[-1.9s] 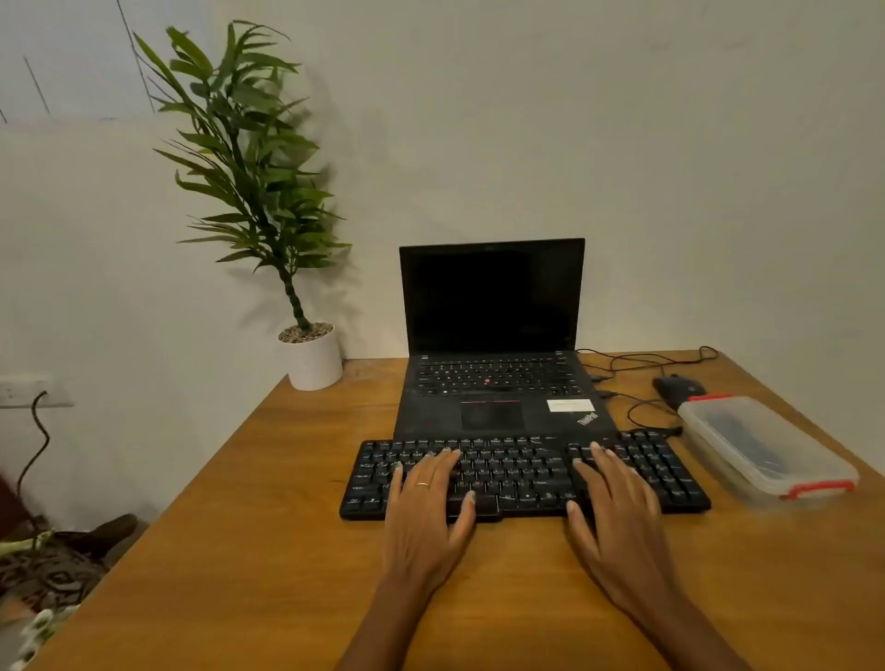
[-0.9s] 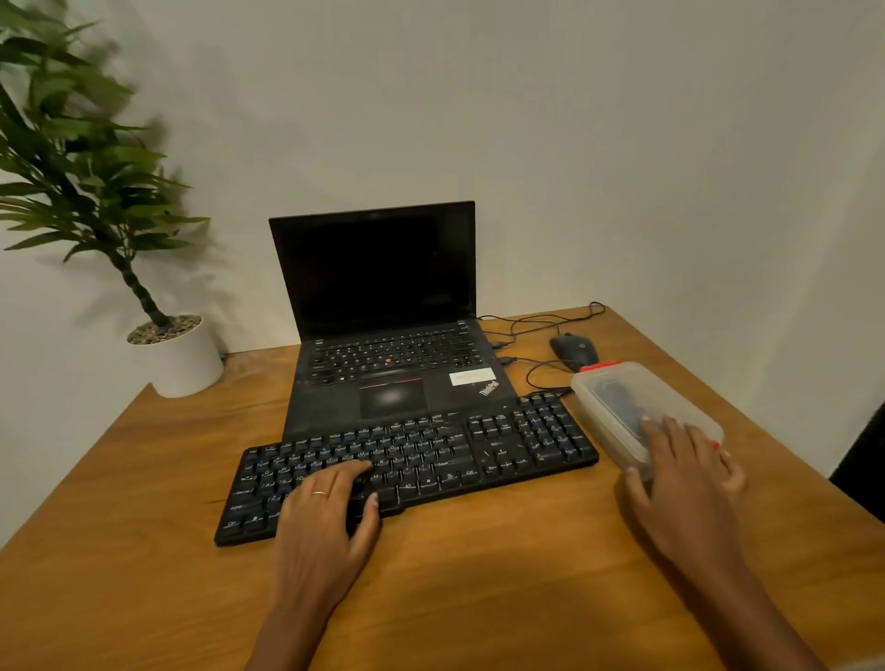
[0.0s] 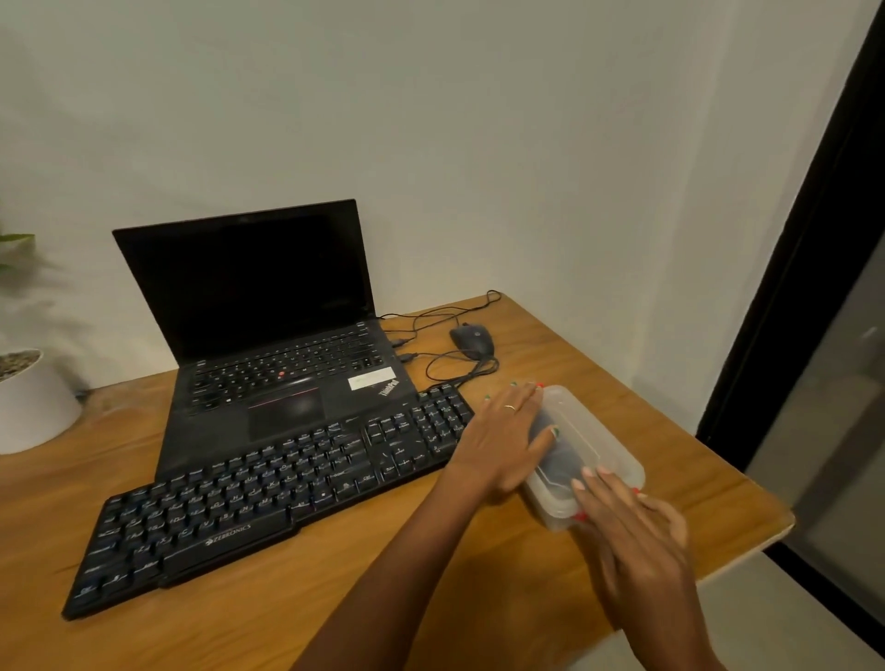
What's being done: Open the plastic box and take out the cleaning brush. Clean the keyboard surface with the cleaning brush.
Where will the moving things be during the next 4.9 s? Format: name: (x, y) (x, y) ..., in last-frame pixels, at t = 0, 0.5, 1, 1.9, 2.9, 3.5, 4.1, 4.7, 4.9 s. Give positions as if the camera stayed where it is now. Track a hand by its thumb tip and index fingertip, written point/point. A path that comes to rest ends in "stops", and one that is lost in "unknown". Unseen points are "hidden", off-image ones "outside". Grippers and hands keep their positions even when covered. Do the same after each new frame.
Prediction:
clear plastic box with red latches: (573, 468) (574, 467) (564, 465) (563, 459) (558, 459) (558, 456) stops
clear plastic lid: (579, 447) (580, 447) (567, 445) (630, 414) (628, 438) (633, 443) stops
black cleaning brush: (557, 452) (557, 452) (557, 452) (557, 452) (557, 452) (539, 438) (553, 424) (532, 497) (532, 502)
left hand: (553, 422)/(540, 376) (559, 429)/(535, 380) (520, 440)/(493, 387) (559, 513)/(511, 443) (558, 511)/(509, 444) (548, 507)/(509, 439) (542, 506)/(514, 438) (498, 517)/(488, 466) (479, 526)/(472, 480)
right hand: (589, 517)/(575, 486) (581, 532)/(570, 484) (548, 509)/(574, 447) (702, 419)/(659, 411) (620, 426)/(624, 416) (524, 446)/(547, 393) (518, 437)/(550, 389) (522, 483)/(525, 440) (511, 477)/(522, 448)

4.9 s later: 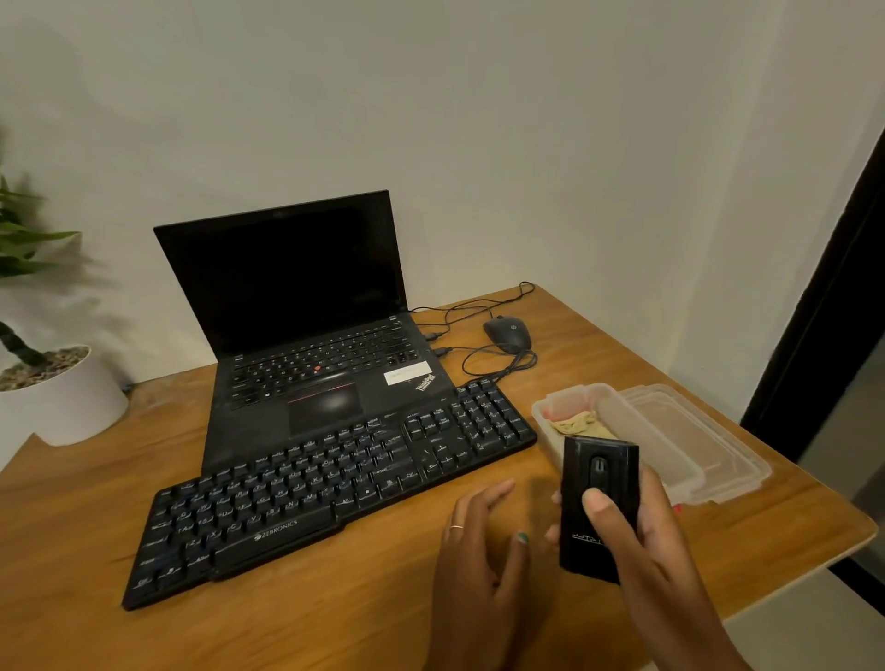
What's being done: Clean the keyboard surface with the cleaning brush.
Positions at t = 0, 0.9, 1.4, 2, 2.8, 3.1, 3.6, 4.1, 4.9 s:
black cleaning brush: (599, 508) hidden hidden hidden (585, 553) (588, 534) (587, 554) (555, 525) (471, 399)
black external keyboard: (337, 487) (337, 487) hidden hidden (262, 589) stops

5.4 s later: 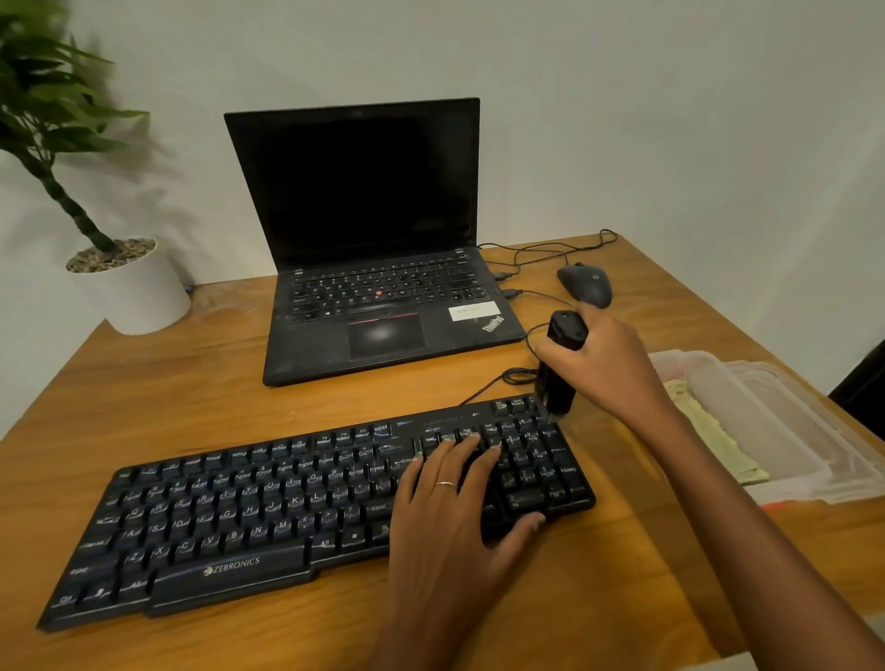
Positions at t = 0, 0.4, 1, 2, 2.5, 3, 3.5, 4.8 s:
black cleaning brush: (560, 364) (558, 366) (566, 391) (574, 400) (577, 397) (582, 414) (593, 420) (559, 375)
right hand: (538, 334)/(558, 337) (537, 339)/(559, 344) (539, 364)/(562, 369) (549, 374)/(575, 381) (552, 372)/(577, 377) (555, 385)/(576, 388) (567, 392)/(587, 397) (533, 349)/(556, 349)

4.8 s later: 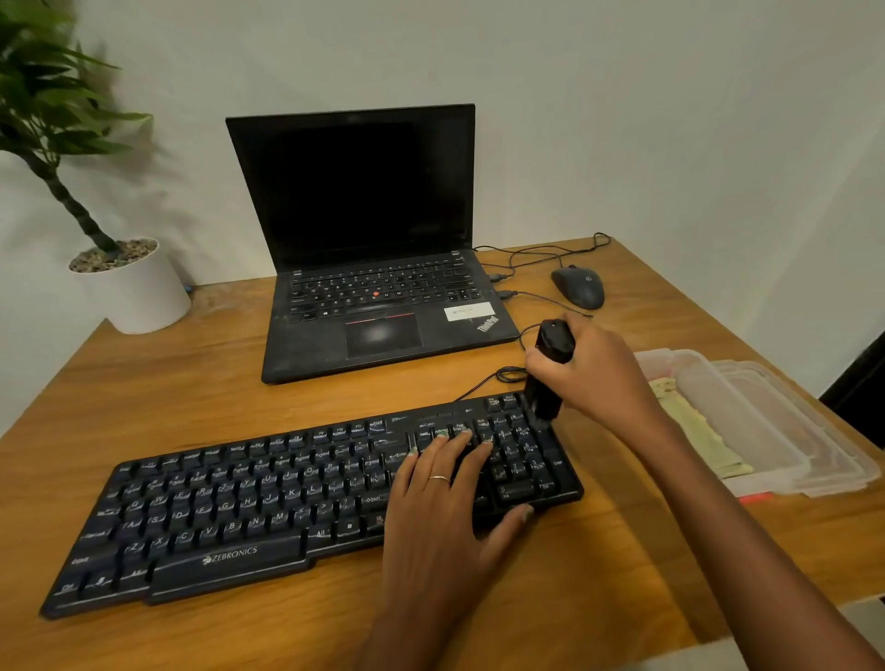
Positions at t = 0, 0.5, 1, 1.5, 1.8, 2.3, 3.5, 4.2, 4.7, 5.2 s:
black cleaning brush: (549, 371) (550, 365) (545, 370) (545, 379) (560, 409) (590, 441) (572, 444) (568, 416) stops
right hand: (524, 346)/(546, 346) (527, 342)/(552, 341) (522, 347)/(545, 349) (522, 356)/(545, 357) (533, 383)/(558, 386) (559, 412)/(580, 413) (540, 419)/(566, 419) (537, 394)/(563, 395) (530, 396)/(555, 395) (529, 398)/(556, 397)

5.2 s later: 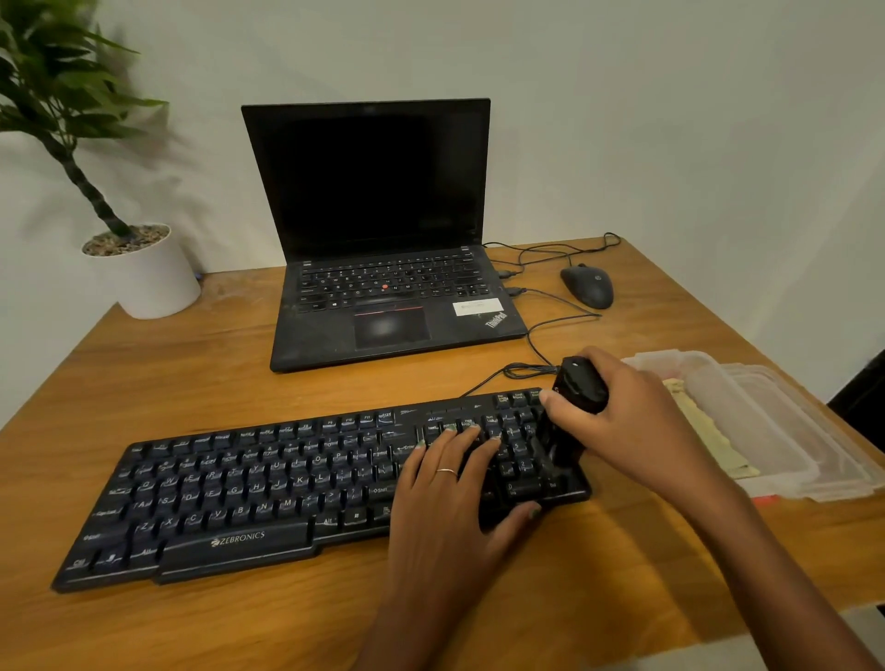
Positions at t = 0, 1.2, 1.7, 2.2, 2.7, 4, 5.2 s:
black cleaning brush: (571, 412) (570, 432) (566, 403) (560, 388) (555, 381) (536, 359) (539, 359)
right hand: (540, 393)/(567, 394) (533, 404)/(548, 399) (536, 380)/(559, 379) (532, 369)/(561, 370) (527, 362)/(548, 359) (516, 338)/(538, 341) (520, 336)/(541, 344)

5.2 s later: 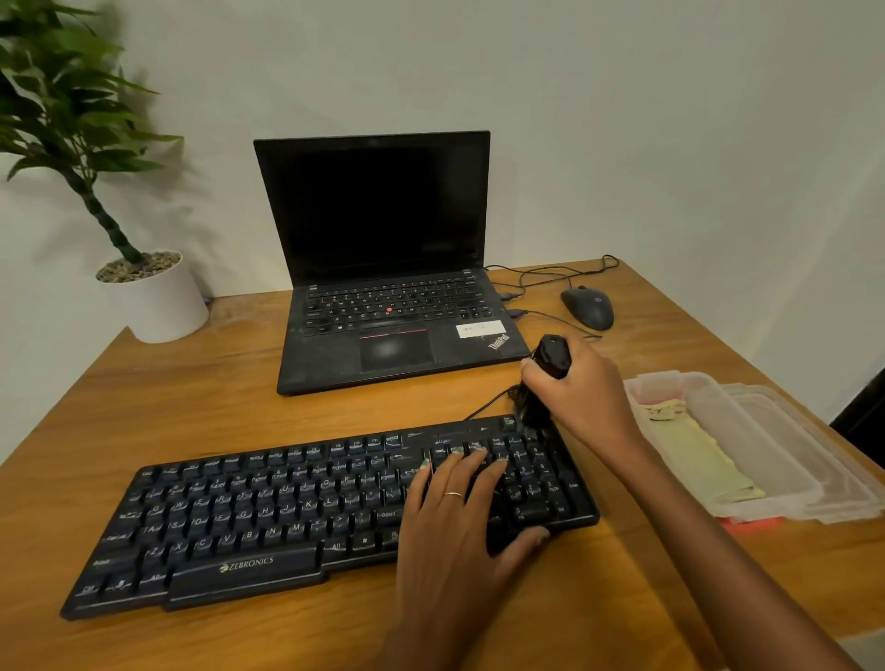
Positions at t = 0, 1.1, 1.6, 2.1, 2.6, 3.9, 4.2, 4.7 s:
black cleaning brush: (542, 382) (538, 375) (548, 400) (588, 475) (561, 412) (542, 361) (556, 415) (511, 371)
left hand: (544, 515)/(501, 473) (545, 521)/(500, 467) (550, 526)/(500, 459) (549, 526)/(497, 457) (546, 523)/(496, 455) (545, 525)/(499, 453) (541, 518)/(488, 452) (542, 511)/(489, 452)
right hand: (523, 359)/(543, 367) (518, 352)/(540, 354) (523, 377)/(546, 378) (553, 452)/(574, 452) (536, 395)/(557, 399) (520, 347)/(542, 342) (526, 390)/(540, 386) (488, 355)/(503, 350)

